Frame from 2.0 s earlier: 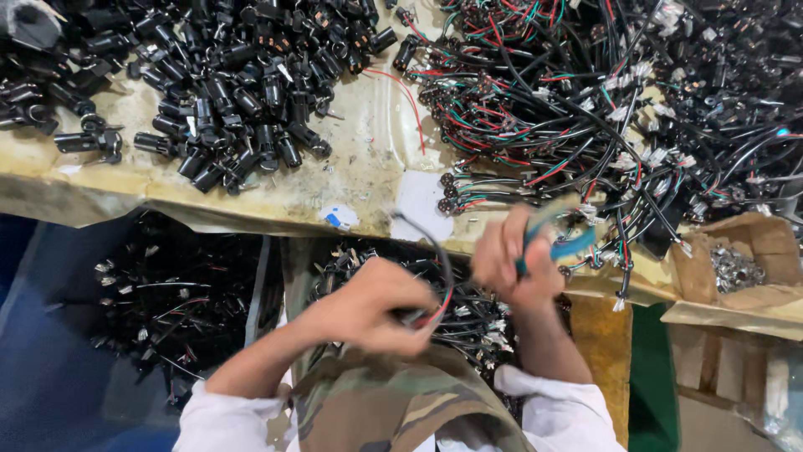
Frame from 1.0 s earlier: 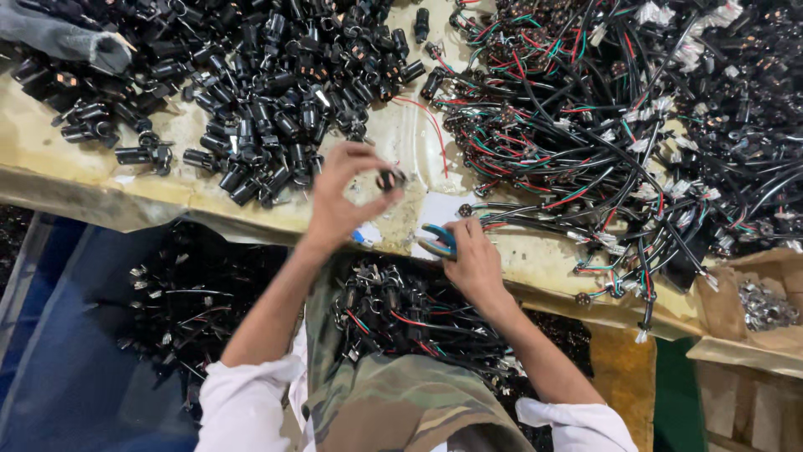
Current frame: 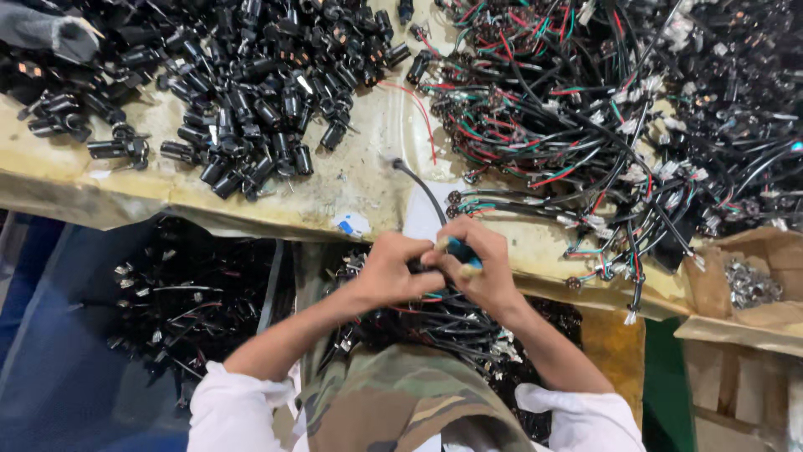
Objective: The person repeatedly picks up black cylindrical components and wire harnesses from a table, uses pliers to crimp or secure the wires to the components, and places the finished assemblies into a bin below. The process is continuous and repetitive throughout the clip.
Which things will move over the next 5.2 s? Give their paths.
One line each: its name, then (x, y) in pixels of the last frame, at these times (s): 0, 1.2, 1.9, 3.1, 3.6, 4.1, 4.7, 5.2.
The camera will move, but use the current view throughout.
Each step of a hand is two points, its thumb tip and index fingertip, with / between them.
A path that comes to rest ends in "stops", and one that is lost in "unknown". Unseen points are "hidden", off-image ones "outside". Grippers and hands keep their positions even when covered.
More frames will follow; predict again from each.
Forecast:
blue-handled pliers: (462, 256) (554, 291) (463, 211) (487, 276) (556, 295) (554, 234) (431, 221) (435, 233)
black cylindrical switch body: (419, 264) (450, 317) hidden hidden hidden hidden hidden hidden
black wire harness: (429, 196) (455, 235) hidden hidden hidden hidden hidden hidden
black cylindrical switch body: (334, 134) (334, 134) (322, 129) (420, 271) (442, 302) (412, 319) hidden hidden
black wire harness: (499, 197) (499, 197) hidden (457, 216) (436, 238) (446, 263) hidden hidden
left hand: (440, 280)/(430, 268) (470, 329)/(455, 312) (352, 169)/(335, 132) (434, 289)/(440, 271) (456, 314)/(455, 290) (429, 338)/(444, 317) (314, 166)/(296, 153) (372, 171)/(372, 153)
right hand: (429, 258)/(450, 245) (548, 291)/(515, 310) (444, 217)/(449, 204) (459, 272)/(468, 262) (541, 319)/(512, 297) (526, 241)/(510, 249) (431, 229)/(437, 215) (434, 243)/(438, 222)

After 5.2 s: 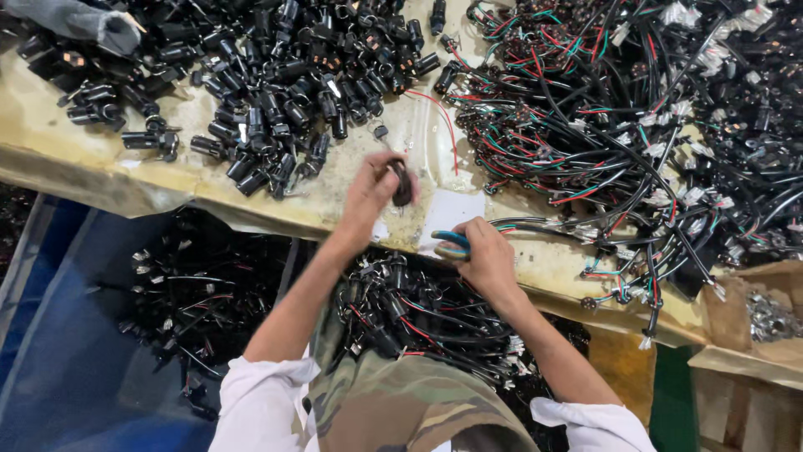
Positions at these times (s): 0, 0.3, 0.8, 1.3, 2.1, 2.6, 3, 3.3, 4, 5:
blue-handled pliers: (453, 245) (519, 251) (504, 280) (553, 346) (715, 219) (468, 232) (471, 229) (468, 225) (464, 230) (581, 347)
black cylindrical switch body: (400, 183) (431, 238) (445, 281) (467, 309) hidden hidden hidden hidden hidden hidden
black wire harness: (527, 222) (546, 231) (444, 237) (466, 246) hidden hidden hidden hidden hidden hidden
black cylindrical switch body: hidden hidden hidden hidden hidden hidden hidden hidden (428, 75) (453, 310)
black wire harness: hidden hidden (554, 241) (554, 241) (552, 230) (551, 225) (559, 222) (552, 219) (550, 221) (561, 257)
bunch of black cylindrical switch bodies: (289, 116) (289, 116) (289, 116) (289, 116) (284, 121) (372, 84) (413, 73) (384, 116) (341, 148) (341, 148)
left hand: (399, 180)/(400, 162) (446, 260)/(452, 241) (464, 298)/(460, 279) (481, 333)/(480, 312) (321, 137)/(258, 99) (441, 101)/(417, 64) (454, 88)/(440, 35) (441, 133)/(433, 82) (448, 91)/(438, 63) (470, 333)/(475, 312)
right hand: (451, 254)/(457, 234) (473, 254)/(489, 242) (481, 273)/(496, 269) (568, 367)/(527, 339) (737, 203)/(700, 197) (459, 232)/(473, 216) (459, 227)/(475, 215) (464, 227)/(474, 211) (463, 233)/(475, 222) (509, 322)/(518, 307)

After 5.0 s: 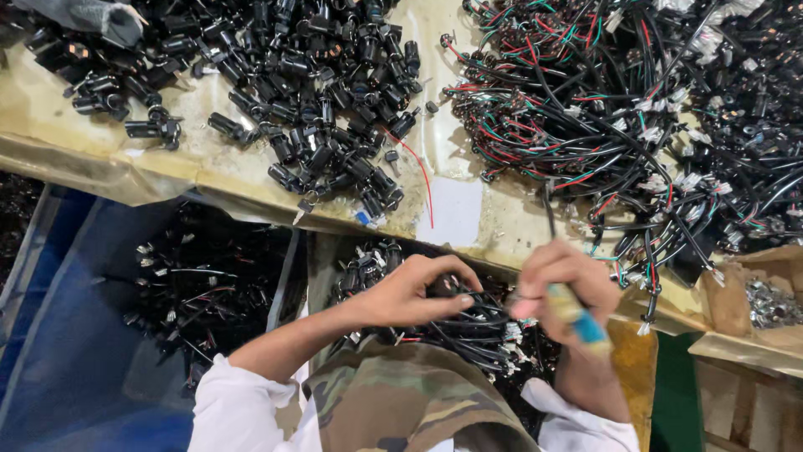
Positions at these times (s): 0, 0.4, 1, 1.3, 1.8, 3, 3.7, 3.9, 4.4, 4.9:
blue-handled pliers: (572, 316) (474, 268) (580, 294) (581, 277) (631, 171) (649, 192) (750, 171) (745, 168) (574, 214) (527, 204)
black cylindrical switch body: (448, 286) (433, 274) (477, 337) (473, 304) (420, 313) hidden hidden hidden hidden hidden
black wire harness: (551, 226) (470, 213) (482, 256) (487, 276) (498, 313) hidden hidden hidden hidden hidden
bunch of black wire harnesses: (540, 136) (540, 136) (540, 136) (540, 136) (540, 136) (567, 147) (575, 146) (572, 157) (530, 190) (530, 207)
black wire harness: hidden hidden hidden hidden hidden hidden (713, 124) (683, 118) (559, 182) hidden
left hand: (465, 308)/(469, 289) (452, 300)/(447, 283) (490, 354)/(477, 332) (488, 323)/(475, 309) (441, 330)/(462, 321) (542, 185)/(600, 130) (550, 168)/(591, 126) (548, 172)/(585, 143) (510, 223)/(532, 190) (455, 312)/(467, 280)
right hand: (502, 296)/(510, 279) (443, 281)/(460, 263) (619, 300)/(559, 316) (589, 288)/(544, 297) (610, 160)/(617, 174) (606, 174)/(626, 182) (718, 153)/(730, 165) (712, 161)/(722, 162) (581, 206)/(575, 186) (524, 197)/(536, 189)

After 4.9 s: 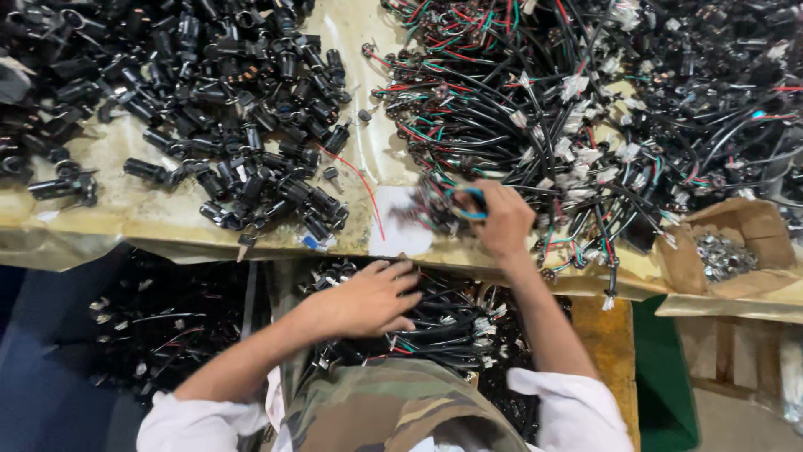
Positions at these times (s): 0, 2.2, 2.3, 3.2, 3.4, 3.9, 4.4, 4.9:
blue-handled pliers: (469, 203) (541, 169) (606, 126) (415, 197) (425, 195) (368, 201) (384, 238) (462, 265)
black wire harness: hidden (500, 148) (592, 85) hidden hidden hidden hidden hidden
black cylindrical switch body: hidden hidden hidden hidden (321, 138) (327, 218) (342, 249) (363, 282)
black wire harness: hidden hidden hidden hidden (380, 141) (373, 135) (395, 164) (417, 249)
right hand: (465, 197)/(475, 187) (546, 129)/(532, 111) (639, 72)/(611, 67) (408, 211)/(406, 191) (411, 204)/(409, 180) (375, 213)/(370, 192) (389, 247)/(387, 220) (403, 269)/(418, 257)

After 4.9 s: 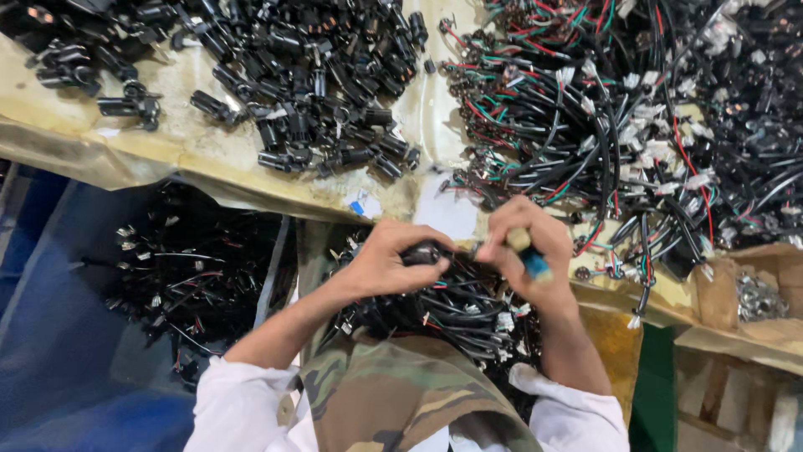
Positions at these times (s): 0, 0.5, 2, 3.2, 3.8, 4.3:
blue-handled pliers: (527, 256) (588, 311) (436, 217) (482, 293) (471, 268) (552, 314)
black cylindrical switch body: (423, 255) (449, 299) hidden hidden hidden hidden
black wire harness: (483, 232) (445, 226) hidden hidden hidden hidden
black cylindrical switch body: hidden hidden (412, 175) (435, 290) (419, 273) (453, 327)
black wire harness: hidden hidden (504, 211) (504, 211) (466, 208) (470, 240)
left hand: (441, 271)/(446, 256) (463, 309)/(460, 294) (419, 194)/(409, 148) (446, 323)/(453, 300) (439, 295)/(426, 276) (477, 339)/(457, 323)
right hand: (464, 249)/(483, 240) (603, 326)/(552, 305) (443, 234)/(448, 207) (471, 304)/(471, 283) (433, 265)/(448, 257) (561, 331)/(514, 332)

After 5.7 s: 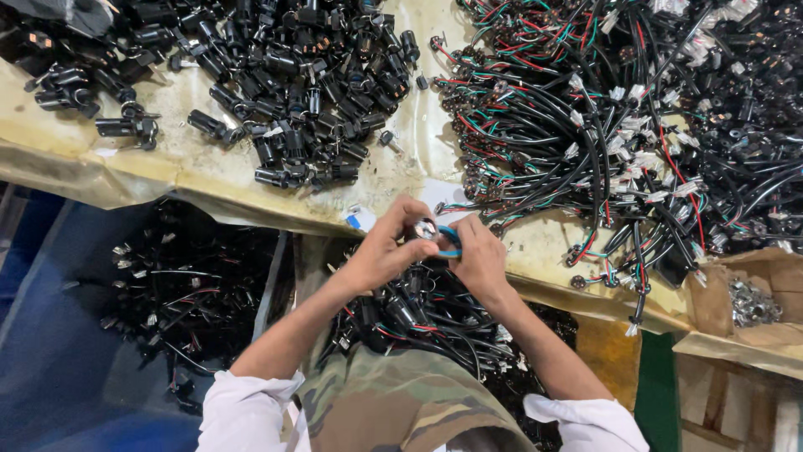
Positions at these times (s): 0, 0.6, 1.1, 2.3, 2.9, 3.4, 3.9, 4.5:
blue-handled pliers: (447, 242) (479, 262) (558, 297) (420, 243) (562, 318) (583, 308) (554, 250) (492, 154)
black cylindrical switch body: (425, 229) (431, 279) (458, 317) hidden hidden hidden hidden hidden
black wire harness: (483, 211) (427, 226) (450, 240) hidden hidden hidden hidden hidden
black cylindrical switch body: hidden hidden hidden (384, 218) (432, 285) (448, 311) (404, 242) (373, 256)
black wire harness: hidden hidden hidden (486, 211) (515, 224) (483, 243) (451, 218) (469, 245)
left hand: (436, 246)/(432, 219) (451, 307)/(457, 284) (472, 337)/(457, 315) (400, 230)/(383, 199) (446, 312)/(444, 288) (462, 323)/(449, 304) (424, 250)/(418, 238) (400, 279)/(417, 265)
right hand: (442, 242)/(452, 228) (445, 265)/(454, 259) (575, 306)/(521, 320) (431, 250)/(432, 228) (496, 287)/(508, 276) (612, 341)/(548, 312) (530, 238)/(526, 238) (473, 171)/(506, 164)

